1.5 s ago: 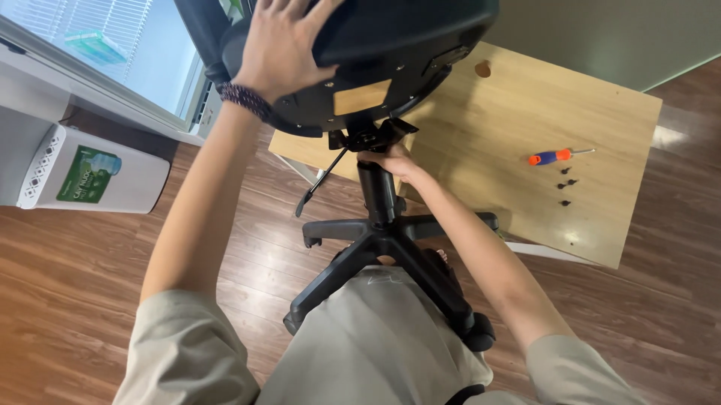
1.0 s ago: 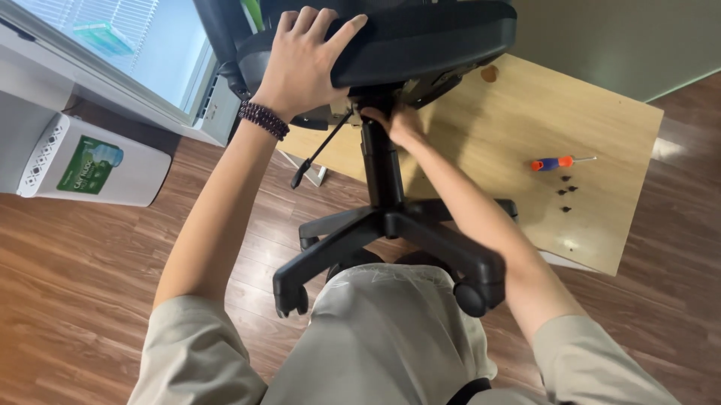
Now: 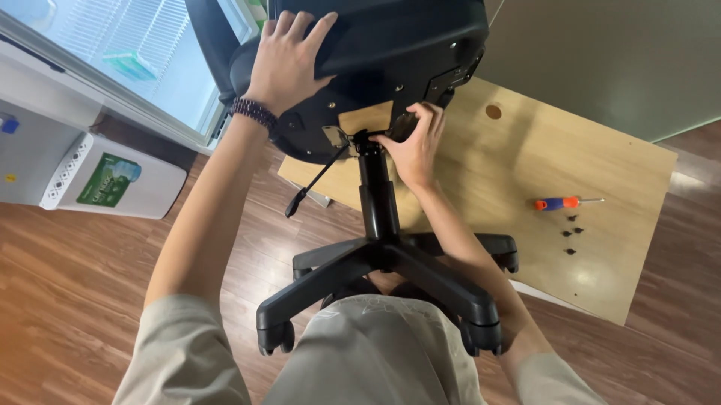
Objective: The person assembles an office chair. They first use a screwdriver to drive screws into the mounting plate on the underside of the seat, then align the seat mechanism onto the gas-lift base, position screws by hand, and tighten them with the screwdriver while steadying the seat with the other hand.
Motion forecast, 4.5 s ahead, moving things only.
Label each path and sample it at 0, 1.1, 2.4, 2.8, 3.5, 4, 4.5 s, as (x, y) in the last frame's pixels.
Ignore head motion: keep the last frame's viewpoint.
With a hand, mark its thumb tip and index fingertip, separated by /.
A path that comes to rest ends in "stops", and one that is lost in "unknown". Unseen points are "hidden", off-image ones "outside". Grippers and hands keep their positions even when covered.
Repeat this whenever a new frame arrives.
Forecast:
black office chair seat with backrest and armrests: (358, 62) (351, 72) (368, 83) (376, 87) (377, 92) (371, 81) (377, 81)
black wheeled chair base with gas lift and mechanism: (383, 234) (382, 239) (383, 254) (386, 251) (377, 248) (381, 243) (384, 240)
left hand: (331, 76)/(330, 11) (327, 104)/(339, 42) (355, 117)/(323, 44) (373, 152)/(405, 72) (376, 140)/(421, 122) (352, 126)/(410, 107) (367, 130)/(411, 109)
right hand: (373, 136)/(409, 110) (364, 140)/(397, 77) (366, 153)/(374, 153) (385, 152)/(394, 141) (390, 155)/(403, 136) (384, 175)/(379, 190) (385, 161)/(351, 167)

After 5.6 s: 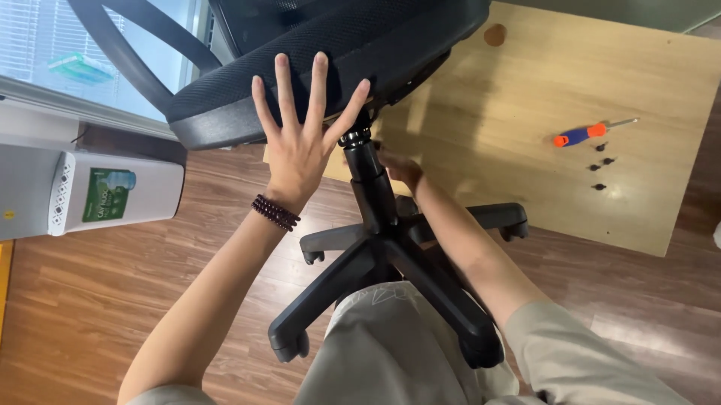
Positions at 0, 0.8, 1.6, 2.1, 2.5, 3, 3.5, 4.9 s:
black office chair seat with backrest and armrests: (332, 62) (332, 54) (352, 51) (361, 36) (358, 31) (372, 41) (382, 47) (393, 46)
black wheeled chair base with gas lift and mechanism: (382, 228) (382, 220) (397, 233) (403, 225) (407, 218) (420, 213) (418, 216) (407, 192)
left hand: (289, 122)/(364, 87) (293, 110)/(361, 87) (344, 102)/(347, 45) (357, 90)/(342, 12) (352, 78)/(321, 15) (342, 79)/(308, 22) (334, 91)/(304, 38) (328, 92)/(294, 41)
right hand: (360, 147)/(349, 148) (348, 131)/(349, 123) (380, 126)/(377, 128) (395, 127)/(395, 138) (408, 124)/(413, 131) (428, 117)/(434, 120) (432, 128)/(433, 129) (436, 107)/(435, 104)

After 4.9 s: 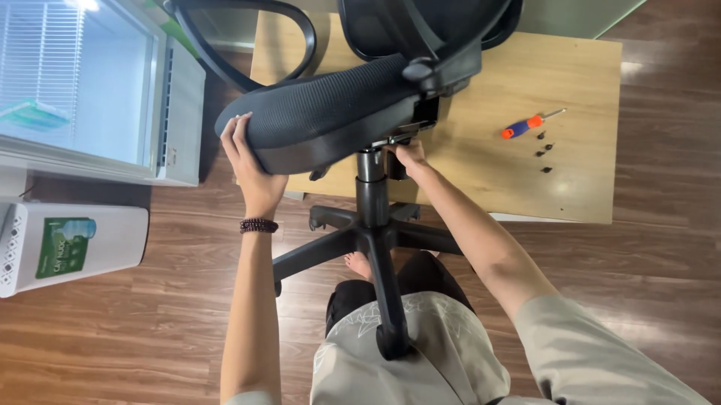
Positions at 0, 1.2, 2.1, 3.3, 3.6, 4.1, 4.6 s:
black wheeled chair base with gas lift and mechanism: (374, 225) (358, 226) (365, 227) (381, 219) stops
small black screw: (541, 153) (541, 153) (541, 153) (541, 153) (541, 153) (516, 141) (522, 140)
left hand: (285, 152)/(248, 114) (311, 160)/(273, 105) (296, 166)/(265, 111) (291, 171)/(255, 118) (285, 172)/(248, 129) (285, 169)/(257, 129) (300, 167)/(264, 123)
right hand: (388, 143)/(387, 141) (367, 146)/(379, 140) (367, 161)/(383, 130) (439, 132)/(457, 118) (507, 142)/(519, 137) (500, 151)/(507, 147) (501, 145)/(505, 144)

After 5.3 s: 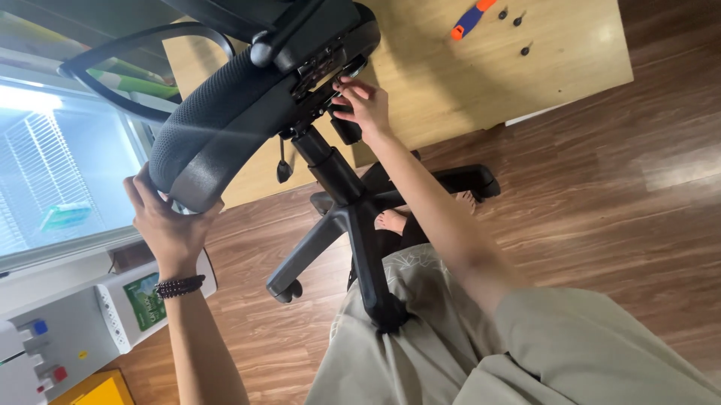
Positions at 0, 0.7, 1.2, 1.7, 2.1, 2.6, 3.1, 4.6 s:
black office chair seat with backrest and armrests: (246, 104) (240, 98) (242, 87) (243, 91) (237, 97) (242, 101) (239, 105) (246, 110)
small black screw: (338, 82) (345, 72) (340, 55) (336, 59) (335, 61) (333, 69) (327, 71) hidden
left hand: (217, 192)/(157, 161) (223, 190)/(166, 167) (225, 181)/(166, 160) (225, 185)/(166, 164) (222, 190)/(165, 169) (223, 192)/(165, 169) (227, 194)/(169, 172) (227, 200)/(169, 176)
right hand: (343, 88)/(341, 83) (341, 82)/(341, 74) (334, 69)/(332, 64) (332, 72)/(331, 72) (327, 76)/(327, 77) (328, 82)/(326, 86) (319, 88)/(320, 94) (341, 83)/(332, 100)

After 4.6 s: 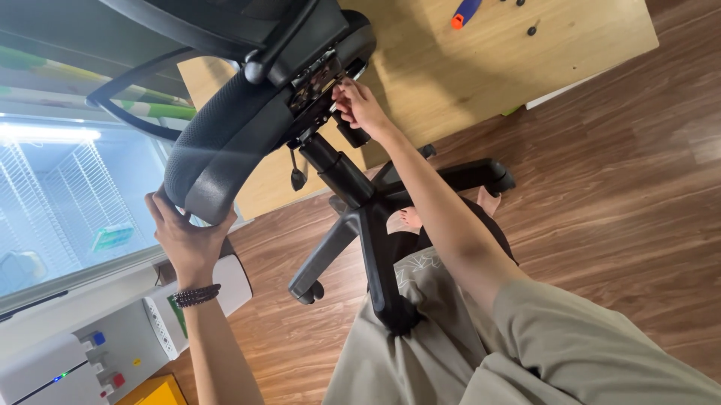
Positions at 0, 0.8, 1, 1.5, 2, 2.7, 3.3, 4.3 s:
black office chair seat with backrest and armrests: (248, 115) (244, 113) (236, 117) (238, 122) (241, 118) (243, 118) (241, 121) (235, 129)
left hand: (232, 202)/(178, 181) (230, 202)/(177, 186) (227, 203)/(174, 187) (227, 209)/(179, 194) (228, 212)/(179, 194) (229, 212)/(180, 191) (229, 214)/(178, 193) (229, 214)/(176, 201)
right hand: (345, 80)/(335, 97) (335, 84)/(326, 105) (328, 84)/(322, 105) (326, 82)/(327, 103) (326, 84)/(327, 113) (324, 85)/(319, 111) (328, 84)/(324, 90) (326, 88)/(323, 87)

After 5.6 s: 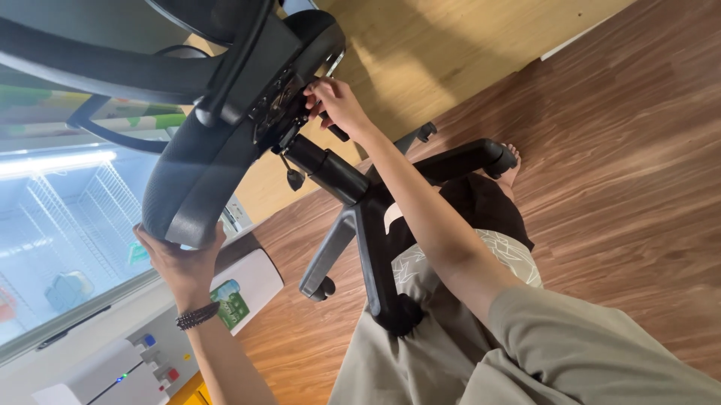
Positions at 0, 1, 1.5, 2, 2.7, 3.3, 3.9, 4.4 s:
black office chair seat with backrest and armrests: (216, 135) (201, 137) (196, 134) (209, 143) (205, 148) stops
left hand: (219, 223)/(162, 214) (214, 232)/(136, 216) (214, 230)/(140, 214) (221, 243)/(153, 232) (218, 244)/(155, 233) (216, 248)/(156, 237) (216, 247)/(151, 233) (212, 245)/(150, 229)
right hand: (319, 81)/(311, 94) (302, 109)/(308, 105) (307, 94)/(304, 95) (304, 97)/(303, 99) (307, 99)/(304, 100) stops

